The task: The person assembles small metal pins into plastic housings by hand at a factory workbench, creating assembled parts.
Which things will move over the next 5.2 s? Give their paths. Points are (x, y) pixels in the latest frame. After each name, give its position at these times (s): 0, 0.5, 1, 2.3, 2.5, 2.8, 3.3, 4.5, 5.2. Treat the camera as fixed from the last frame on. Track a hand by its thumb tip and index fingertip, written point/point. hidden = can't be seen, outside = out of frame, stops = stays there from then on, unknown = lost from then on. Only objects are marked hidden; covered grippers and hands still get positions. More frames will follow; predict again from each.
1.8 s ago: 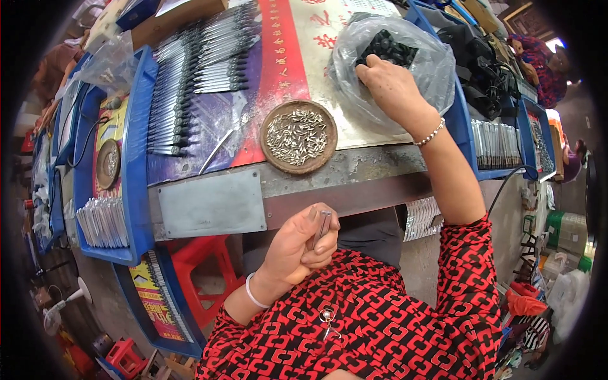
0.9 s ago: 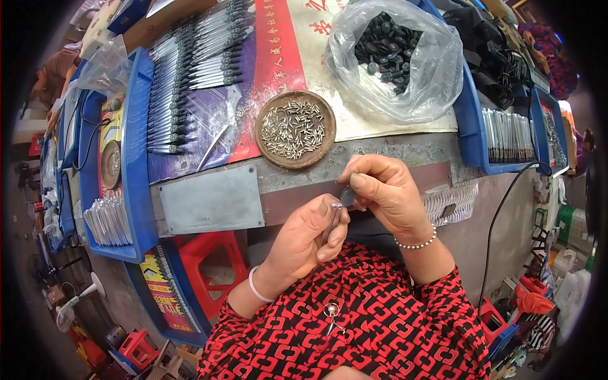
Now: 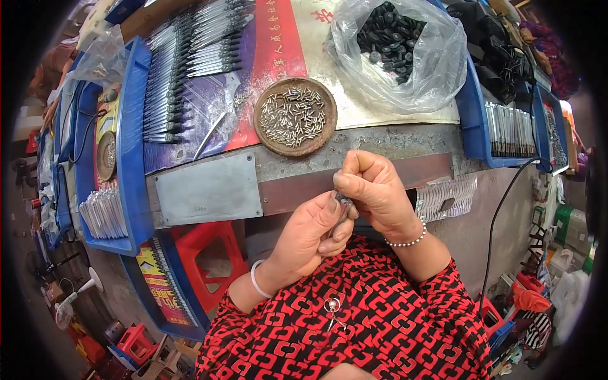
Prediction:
silver metal compass leg pair: (339, 217) (334, 222) (285, 208) (231, 209) (230, 205) (224, 195) (245, 181) (271, 188) (291, 198)
black plastic compass head: (342, 197) (341, 205) (284, 189) (230, 186) (228, 185) (223, 174) (245, 163) (272, 166) (295, 180)
small metal pin: hidden hidden hidden hidden hidden hidden hidden (302, 108) (294, 186)
left hand: (330, 195)/(354, 212) (327, 199)/(351, 217) (264, 187)/(296, 196) (213, 187)/(246, 193) (212, 187)/(241, 191) (207, 174)/(235, 180) (226, 159)/(255, 172) (256, 166)/(282, 175) (278, 185)/(298, 176)
right hand: (338, 175)/(351, 186) (338, 182)/(355, 192) (326, 201)/(322, 210) (283, 300)/(263, 280) (283, 287)/(266, 272) (283, 271)/(269, 263) (301, 123)/(297, 111) (311, 108)/(304, 101) (299, 193)/(304, 181)

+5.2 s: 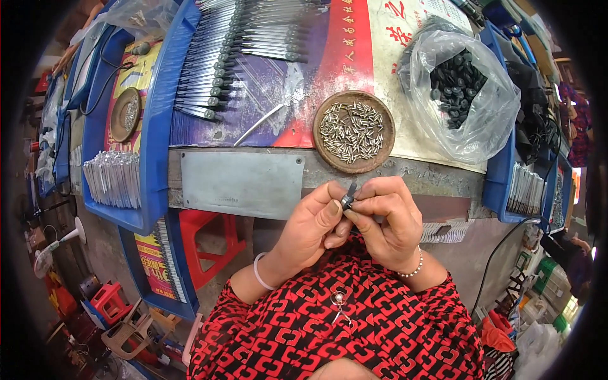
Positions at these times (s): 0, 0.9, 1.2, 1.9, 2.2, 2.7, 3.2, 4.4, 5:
silver metal compass leg pair: (340, 215) (349, 231) (346, 231) (340, 227) (339, 230) (341, 231) (339, 231) (324, 221) (329, 220)
black plastic compass head: (348, 199) (360, 218) (357, 219) (351, 212) (352, 211) (351, 212) (355, 204) (332, 199) (338, 197)
small metal pin: (347, 204) (355, 222) (352, 223) (345, 216) (351, 215) hidden hidden hidden hidden
small metal pin: hidden hidden hidden hidden hidden hidden hidden (367, 147) (342, 195)
left hand: (330, 200)/(348, 193) (347, 217)/(364, 210) (343, 217)/(363, 211) (334, 212)/(360, 206) (331, 204)/(360, 205) (336, 202)/(358, 219) (337, 208)/(364, 188) (321, 196)/(343, 204) (323, 191)/(345, 191)
right hand: (348, 211)/(360, 204) (353, 233)/(352, 218) (350, 231)/(349, 216) (342, 218)/(342, 209) (356, 196)/(343, 202) (360, 192)/(348, 198) (347, 212)/(344, 204) (375, 150)/(367, 142) (349, 197)/(348, 184)

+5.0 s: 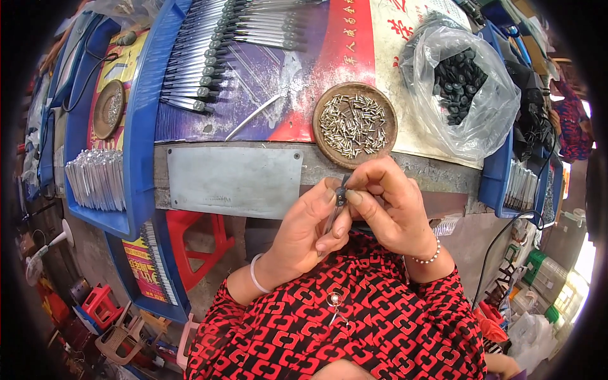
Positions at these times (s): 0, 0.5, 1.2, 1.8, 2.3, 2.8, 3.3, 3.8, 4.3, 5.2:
silver metal compass leg pair: (333, 218) (334, 223) (328, 233) (279, 16) (269, 11) hidden hidden hidden hidden hidden
black plastic compass head: (341, 195) (347, 196) (335, 87) (321, 19) hidden hidden hidden hidden hidden hidden
silver metal compass leg: (253, 115) (253, 115) (253, 115) (253, 115) (253, 115) (269, 103) (289, 141) (311, 183) (345, 188) (377, 218)
silver metal compass leg with dark tip: hidden hidden hidden hidden hidden hidden hidden hidden (503, 177) (390, 219)
left hand: (325, 188)/(348, 188) (331, 196)/(353, 193) (334, 205)/(356, 191) (224, 171)/(218, 138) (245, 177)/(232, 146) (254, 131)/(258, 102) (233, 110)/(245, 81) (309, 179)/(317, 148) (345, 200)/(351, 179) (374, 231)/(369, 223)
right hand: (354, 194)/(352, 181) (347, 203)/(346, 186) (363, 228)/(347, 205) (324, 24)/(328, 15) (306, 10)/outside (380, 185)/(385, 172) (449, 205)/(456, 198) (496, 172)/(497, 158) (508, 176)/(514, 169) (381, 231)/(389, 219)

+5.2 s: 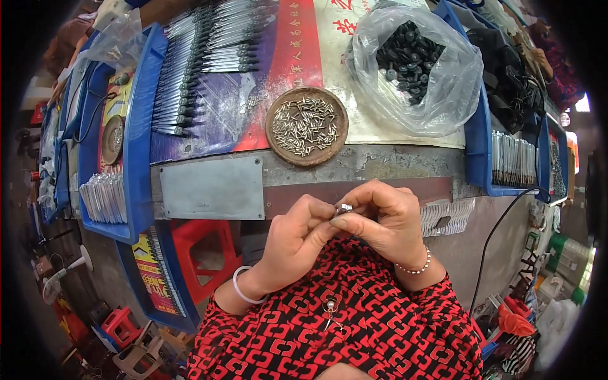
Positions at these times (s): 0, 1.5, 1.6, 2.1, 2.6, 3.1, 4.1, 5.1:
silver metal compass leg: (338, 210) (331, 209) (331, 209) (317, 230) (330, 233) (318, 223) (317, 242) (301, 228)
silver metal compass leg with dark tip: (347, 208) (339, 207) (339, 207) (322, 228) (335, 231) (322, 220) (320, 243) (305, 229)
black plastic compass head: hidden hidden hidden hidden hidden (382, 161) (326, 222) (309, 205)
left hand: (335, 222)/(331, 215) (330, 224)/(329, 225) (331, 224)/(329, 225) (307, 200)/(337, 216) (321, 228)/(341, 242) (308, 217)/(329, 229) (312, 213)/(334, 231) (289, 195)/(317, 211)
right hand: (337, 221)/(347, 208) (332, 215)/(339, 212) (332, 214)/(339, 212) (330, 209)/(337, 214) (396, 70)/(399, 67) (386, 173)/(377, 142) (330, 209)/(322, 211) (304, 180)/(303, 189)

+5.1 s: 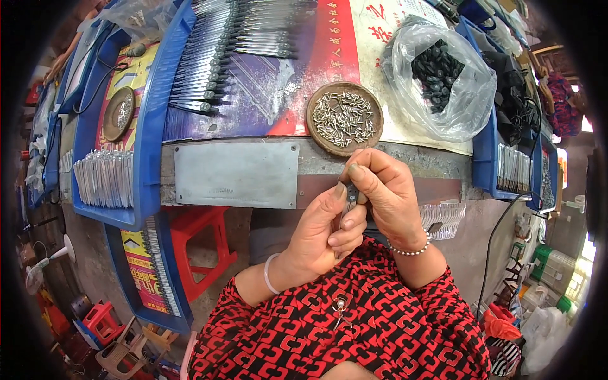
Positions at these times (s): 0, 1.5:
black plastic compass head: (352, 193) (339, 191)
left hand: (333, 182)/(358, 200) (328, 184)/(346, 199)
right hand: (352, 168)/(346, 177) (349, 120)/(356, 116)

